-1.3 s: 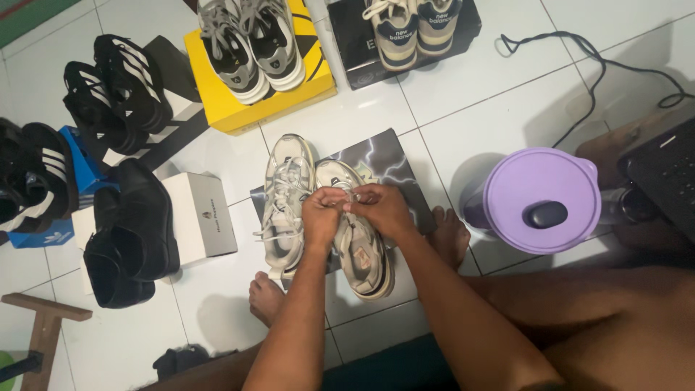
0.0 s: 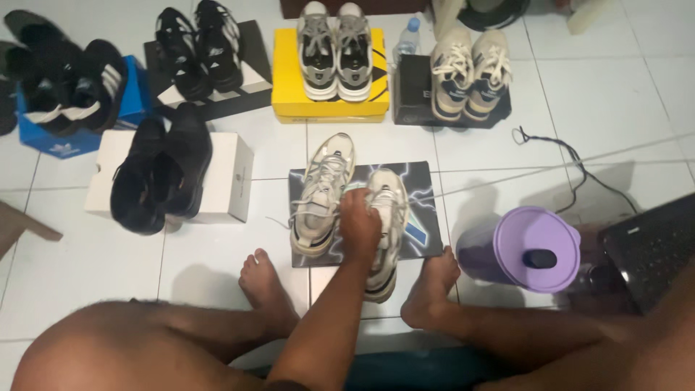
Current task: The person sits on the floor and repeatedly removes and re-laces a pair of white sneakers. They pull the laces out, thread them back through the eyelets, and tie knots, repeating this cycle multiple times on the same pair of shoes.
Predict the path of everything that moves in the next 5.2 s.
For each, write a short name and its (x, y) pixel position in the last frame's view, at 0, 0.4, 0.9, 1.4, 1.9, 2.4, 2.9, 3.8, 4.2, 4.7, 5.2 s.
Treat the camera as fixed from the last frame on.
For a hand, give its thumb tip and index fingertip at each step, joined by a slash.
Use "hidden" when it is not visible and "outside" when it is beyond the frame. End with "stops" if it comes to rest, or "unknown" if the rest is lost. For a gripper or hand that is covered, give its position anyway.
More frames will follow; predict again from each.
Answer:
left hand: (372, 211)/(370, 195) (385, 218)/(371, 198) (370, 217)/(369, 207) (366, 220)/(369, 208) (371, 223)/(372, 208) (382, 226)/(381, 210) (379, 219)/(370, 204) (367, 200)/(364, 196) (381, 201)/(378, 196) (382, 210)/(382, 203) (367, 202)/(364, 202)
right hand: (451, 243)/(437, 247) (459, 207)/(455, 208) (391, 210)/(390, 206) (387, 207)/(388, 199) (382, 205)/(385, 199) (389, 209)/(389, 202) (381, 205)/(385, 199) (386, 207)/(384, 195) (391, 203)/(395, 190) (388, 208)/(397, 197) (404, 236)/(422, 216)

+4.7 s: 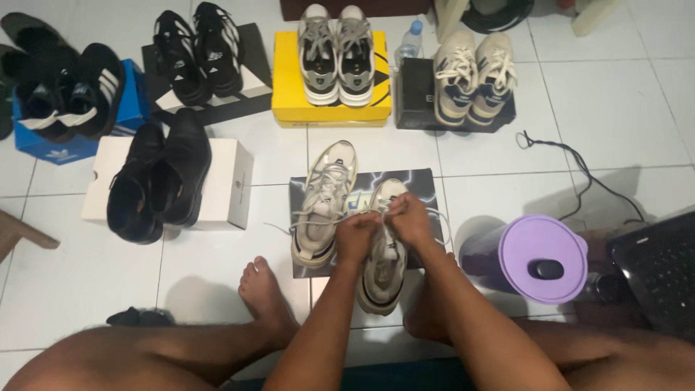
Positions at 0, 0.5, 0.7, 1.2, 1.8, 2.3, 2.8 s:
white shoelace: (383, 213) (384, 219) (366, 221) (359, 228) (377, 221) (380, 213) (359, 214)
left hand: (378, 222)/(377, 215) (362, 215)/(359, 214) (313, 208)/(314, 208) (147, 191)/(140, 198) (355, 233)/(354, 227) (366, 218)/(365, 210) (269, 185)/(277, 180)
right hand: (384, 219)/(393, 208) (400, 249)/(418, 229) (409, 253)/(425, 237) (394, 246)/(402, 239) (395, 248)/(405, 239) (395, 240)/(409, 233) (395, 238)/(405, 234)

